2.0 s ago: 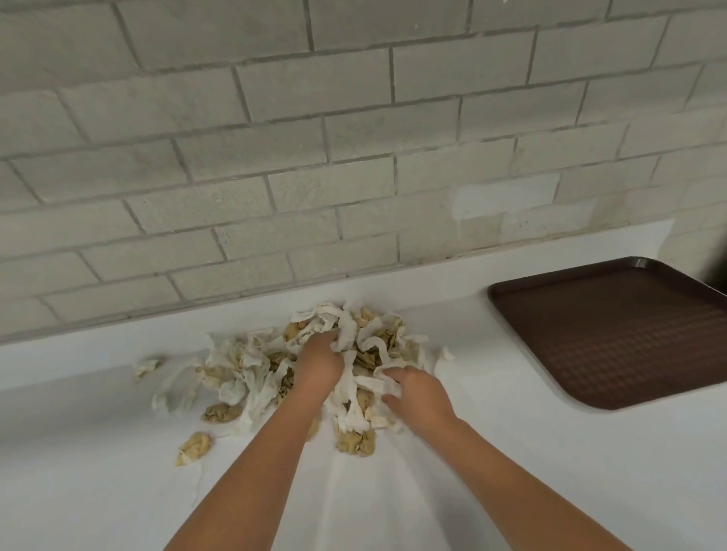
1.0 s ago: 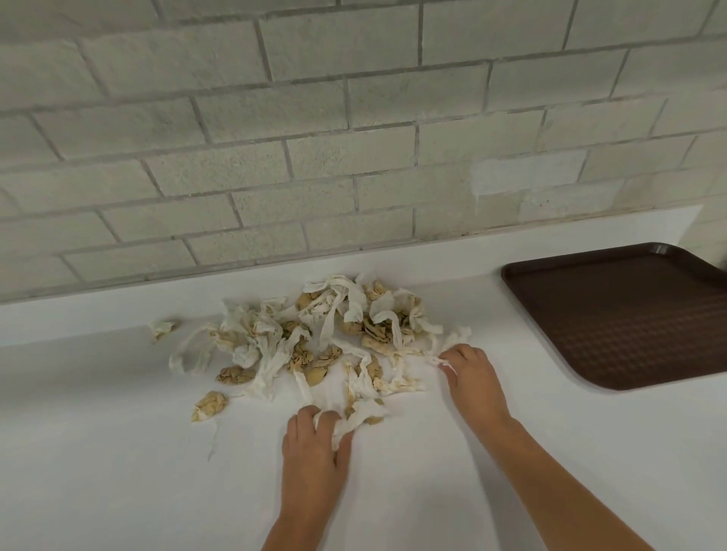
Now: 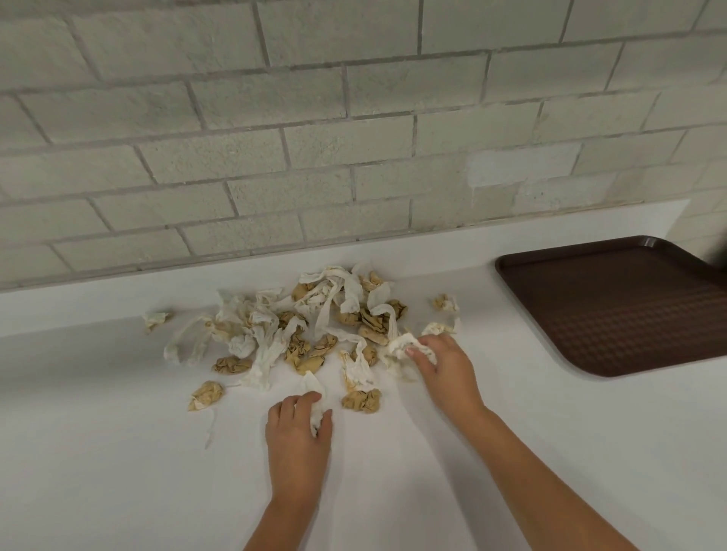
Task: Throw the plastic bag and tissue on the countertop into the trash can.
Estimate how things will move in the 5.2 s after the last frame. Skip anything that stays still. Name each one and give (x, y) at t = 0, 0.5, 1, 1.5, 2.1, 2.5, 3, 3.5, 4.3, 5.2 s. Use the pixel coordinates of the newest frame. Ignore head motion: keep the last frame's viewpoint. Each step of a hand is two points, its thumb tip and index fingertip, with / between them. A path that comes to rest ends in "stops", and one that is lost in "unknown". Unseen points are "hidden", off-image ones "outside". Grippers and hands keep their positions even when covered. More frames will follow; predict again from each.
large bunch of white tissue: (409, 348) (444, 326) (451, 335) (573, 448) outside outside outside outside hidden hidden
strip of white tissue: (315, 403) (318, 420) (321, 421) (365, 461) outside outside outside outside hidden hidden
left hand: (327, 413)/(317, 402) (319, 432)/(325, 404) (330, 421)/(325, 412) (386, 418)/(377, 405) outside outside outside outside outside outside
right hand: (411, 347)/(415, 341) (455, 311)/(455, 301) (454, 339)/(459, 348) (591, 438)/(573, 413) outside outside outside outside outside outside

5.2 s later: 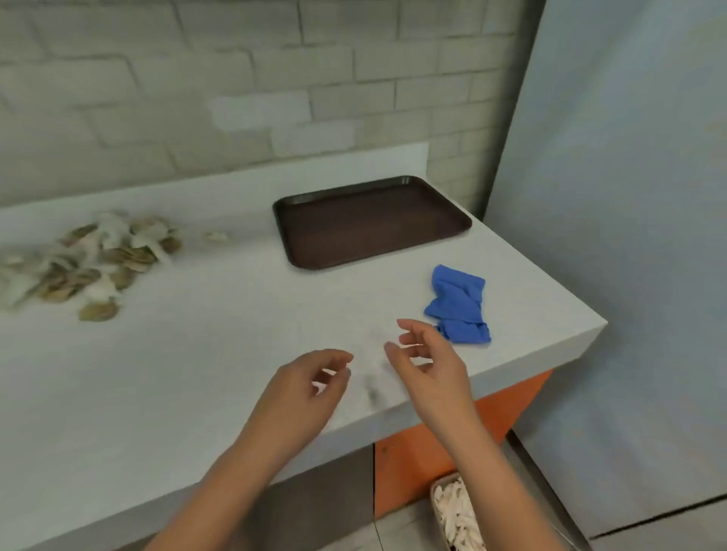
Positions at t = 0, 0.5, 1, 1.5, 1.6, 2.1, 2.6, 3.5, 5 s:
brown paper wad with white tissue: (99, 304) (99, 304) (102, 302) (131, 296) (125, 300) (128, 309) (130, 310) (110, 307) (466, 479)
crumpled brown paper bunch: (145, 253) (145, 253) (145, 253) (145, 253) (145, 253) (145, 253) (151, 255) (188, 280) (512, 506)
left hand: (349, 366)/(359, 353) (61, 351)/(72, 342) (80, 300)/(67, 273) (115, 291)/(118, 293) (112, 287)/(107, 293) (118, 298)/(108, 295) (114, 298)/(106, 293) (99, 293)/(93, 281) (478, 479)/(475, 485)
right hand: (388, 343)/(394, 321) (153, 317)/(168, 296) (100, 278)/(119, 262) (160, 229)/(170, 218) (170, 227)/(185, 217) (192, 230)/(177, 222) (147, 272)/(155, 260) (189, 263)/(180, 281) (507, 485)/(504, 498)

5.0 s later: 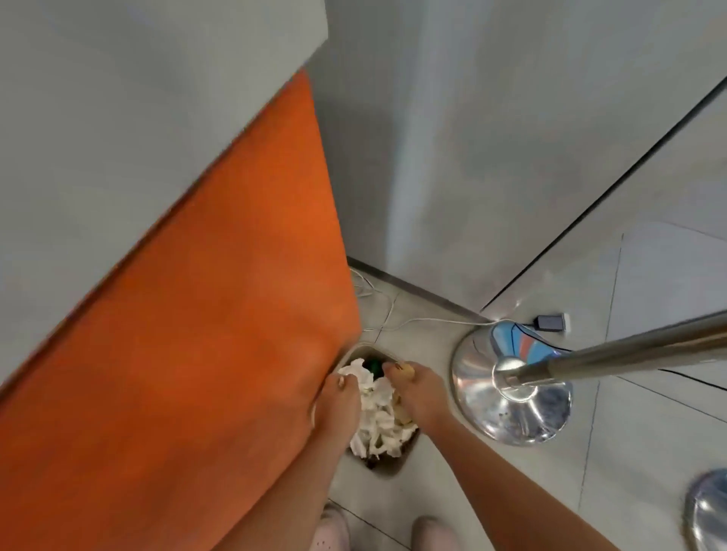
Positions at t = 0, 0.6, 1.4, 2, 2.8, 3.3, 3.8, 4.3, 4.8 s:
crumpled brown paper bunch: (402, 384) (382, 430) hidden hidden hidden hidden hidden hidden hidden
left hand: (348, 383)/(351, 391) (369, 451)/(368, 413) (352, 406)/(361, 397) unknown
right hand: (384, 363)/(389, 384) (391, 433)/(376, 400) (375, 400)/(363, 383) unknown

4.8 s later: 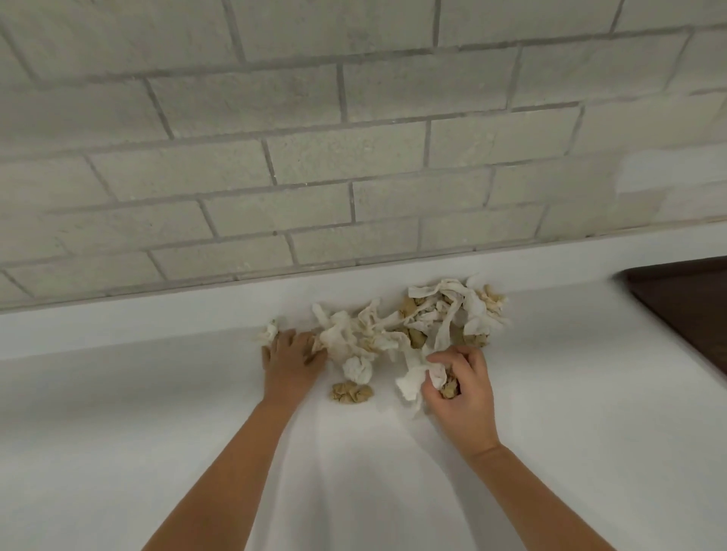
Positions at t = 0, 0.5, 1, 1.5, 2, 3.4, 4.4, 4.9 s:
yellowish paper wad and tissue scraps: (298, 344) (287, 354) (299, 378) (330, 383) (353, 415) outside outside outside
white tissue with brown paper: (429, 378) (428, 360) (396, 429) (405, 422) (437, 426) outside outside outside
small brown paper scrap: hidden (452, 401) (435, 465) (429, 484) (445, 468) stops
left hand: (321, 351)/(312, 337) (279, 352)/(291, 350) (318, 367)/(297, 392) (317, 393)/(322, 368) (385, 416)/(356, 421) outside outside outside
right hand: (428, 376)/(428, 359) (451, 341)/(439, 329) (368, 404)/(394, 395) (400, 428)/(399, 422) (456, 401)/(444, 409) outside outside outside

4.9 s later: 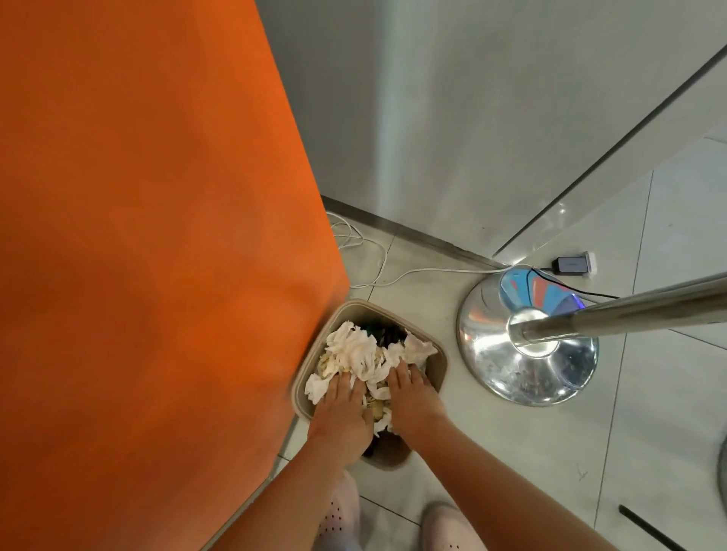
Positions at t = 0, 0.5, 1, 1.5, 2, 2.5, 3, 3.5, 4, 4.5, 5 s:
left hand: (367, 403)/(358, 371) (360, 394)/(360, 374) outside/(327, 534) unknown
right hand: (393, 402)/(393, 359) (404, 393)/(397, 372) outside/(306, 532) unknown

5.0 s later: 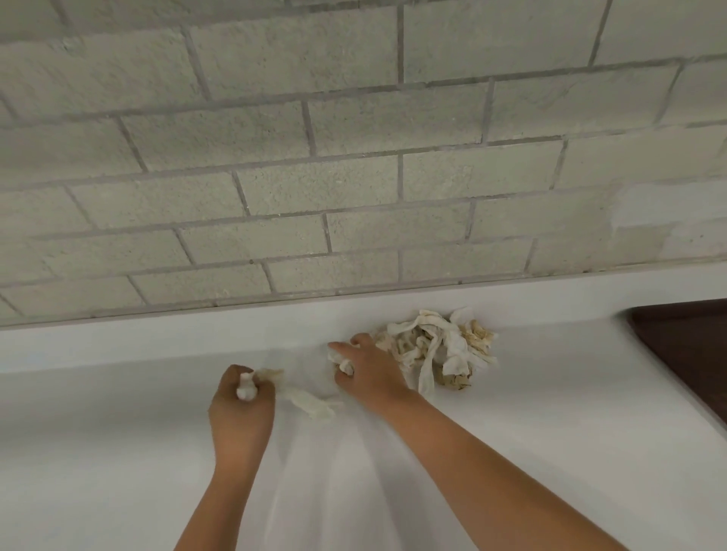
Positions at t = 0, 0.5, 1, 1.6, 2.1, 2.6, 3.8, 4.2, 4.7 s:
twisted white tissue: (261, 389) (318, 413) (323, 401) (309, 441) (342, 504) outside outside hidden hidden
crumpled white and brown tissue: (344, 365) (370, 355) (370, 381) (383, 430) (493, 530) outside outside hidden hidden
left hand: (259, 384)/(259, 385) (331, 414)/(316, 429) (319, 414)/(322, 411) (316, 441)/(316, 443) (361, 508)/(359, 498) outside outside outside outside
right hand: (336, 370)/(330, 341) (365, 359)/(381, 316) (366, 386)/(370, 365) (378, 441)/(381, 425) (468, 544)/outside outside outside outside outside

